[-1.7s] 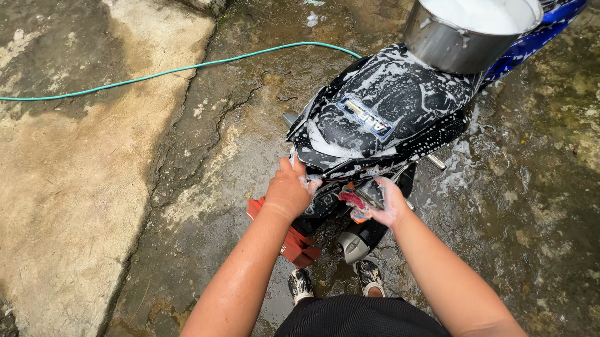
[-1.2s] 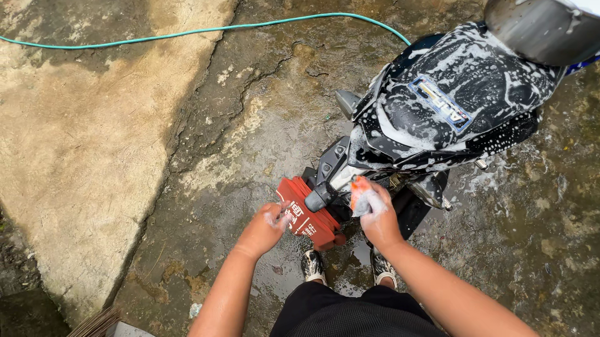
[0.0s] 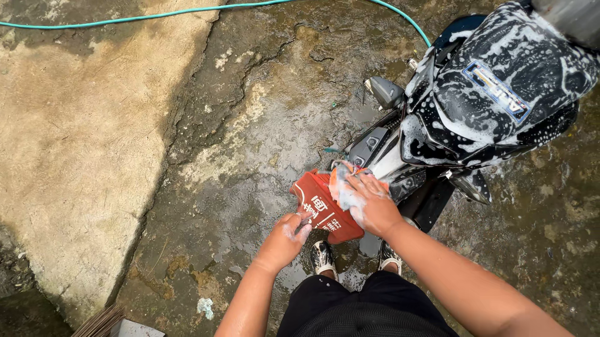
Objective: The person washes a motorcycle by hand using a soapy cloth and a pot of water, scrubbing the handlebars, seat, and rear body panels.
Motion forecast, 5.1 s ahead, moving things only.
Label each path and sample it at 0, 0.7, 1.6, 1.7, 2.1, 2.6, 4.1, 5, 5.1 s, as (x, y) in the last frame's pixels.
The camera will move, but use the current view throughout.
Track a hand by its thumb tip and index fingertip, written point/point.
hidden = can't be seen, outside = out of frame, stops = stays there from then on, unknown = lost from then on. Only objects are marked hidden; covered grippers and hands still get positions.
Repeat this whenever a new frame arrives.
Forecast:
soapy orange and red cloth: (349, 185) (395, 170) (388, 149) (382, 175) (413, 183) (386, 202) (432, 190) (420, 188) (415, 183)
left hand: (310, 229)/(310, 215) (346, 215)/(341, 202) (345, 213)/(345, 203) (345, 212)/(344, 203) (345, 217)/(344, 205) (340, 214)/(343, 206) (341, 212)/(341, 208) (343, 212)/(345, 203) (342, 212)/(346, 199)
right hand: (357, 200)/(352, 176) (397, 192)/(397, 169) (386, 173)/(389, 158) (380, 194)/(379, 178) (408, 190)/(419, 178) (396, 224)/(389, 203) (420, 196)/(420, 185) (410, 194)/(426, 177) (430, 178)/(437, 173)

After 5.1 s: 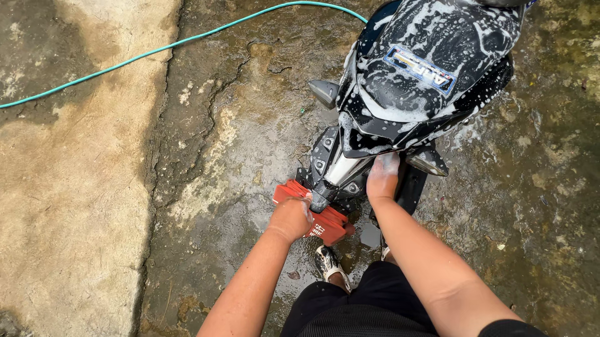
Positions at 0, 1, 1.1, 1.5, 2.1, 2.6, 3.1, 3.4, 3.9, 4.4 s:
soapy orange and red cloth: (368, 166) (316, 138) (320, 140) (317, 138) (342, 178) (471, 151) outside outside (411, 32) (346, 53)
left hand: (306, 210)/(308, 198) (302, 211)/(305, 198) (300, 213)/(302, 201) (276, 218)/(279, 208) (287, 212)/(291, 200) (354, 116)/(355, 102) (418, 98)/(390, 56) (408, 65)/(386, 44) (307, 152)/(299, 141) (246, 260)/(242, 247)
right hand: (380, 157)/(387, 151) (313, 146)/(311, 126) (308, 159)/(304, 142) (314, 157)/(311, 135) (351, 190)/(332, 181) (478, 134)/(470, 134) outside outside (415, 34)/(406, 14) (346, 75)/(338, 60)

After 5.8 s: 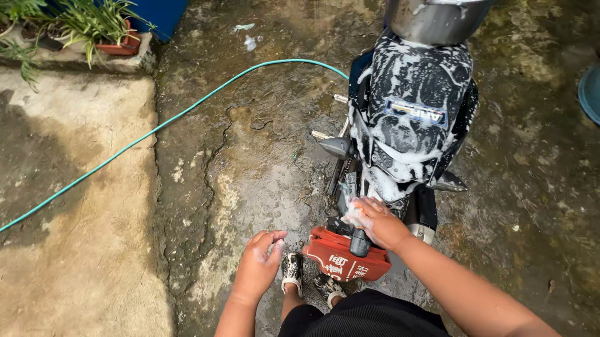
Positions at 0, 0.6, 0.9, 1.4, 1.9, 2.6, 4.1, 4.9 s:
soapy orange and red cloth: (357, 213) (444, 166) (472, 147) (461, 151) (450, 169) (451, 170) (381, 144) (355, 126)
left hand: (280, 244)/(284, 235) (440, 157)/(441, 137) (440, 151)/(436, 137) (446, 150)/(441, 138) (442, 152)/(438, 139) (440, 148)/(434, 136) (302, 173)/(310, 154) (259, 146)/(267, 141)
right hand: (365, 225)/(354, 212) (439, 161)/(450, 152) (461, 153)/(466, 146) (452, 151)/(454, 159) (439, 155)/(439, 165) (471, 162)/(459, 150) (355, 151)/(366, 125) (340, 132)/(355, 117)

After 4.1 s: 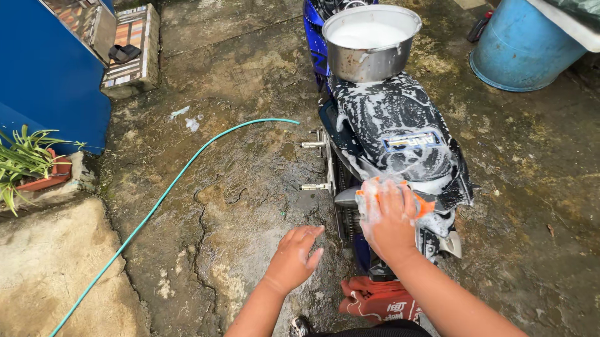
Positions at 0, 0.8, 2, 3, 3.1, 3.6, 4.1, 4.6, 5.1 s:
soapy orange and red cloth: (392, 198) (351, 180) (394, 85) (368, 228) (360, 230) (336, 265) (429, 329) (397, 302) (417, 308)
left hand: (321, 251)/(322, 227) (262, 232)/(269, 223) (304, 96)/(312, 94) (371, 211)/(400, 208) (365, 211)/(393, 209) (359, 207)/(385, 206) stops
right hand: (368, 211)/(370, 184) (338, 190)/(348, 171) (383, 77)/(381, 76) (358, 230)/(378, 239) (355, 226)/(377, 241) (356, 263)/(356, 259) (422, 306)/(444, 333) (387, 280)/(417, 308) (396, 285)/(426, 295)

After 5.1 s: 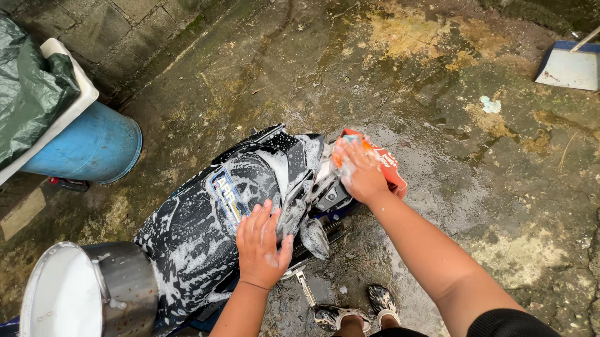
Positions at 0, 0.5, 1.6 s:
soapy orange and red cloth: (349, 153) (352, 164) (291, 181)
left hand: (289, 235)/(277, 210) (288, 236)/(277, 211) (160, 301)/(177, 290)
right hand: (339, 174)/(336, 150) (343, 197)/(332, 172) (294, 188)/(290, 171)

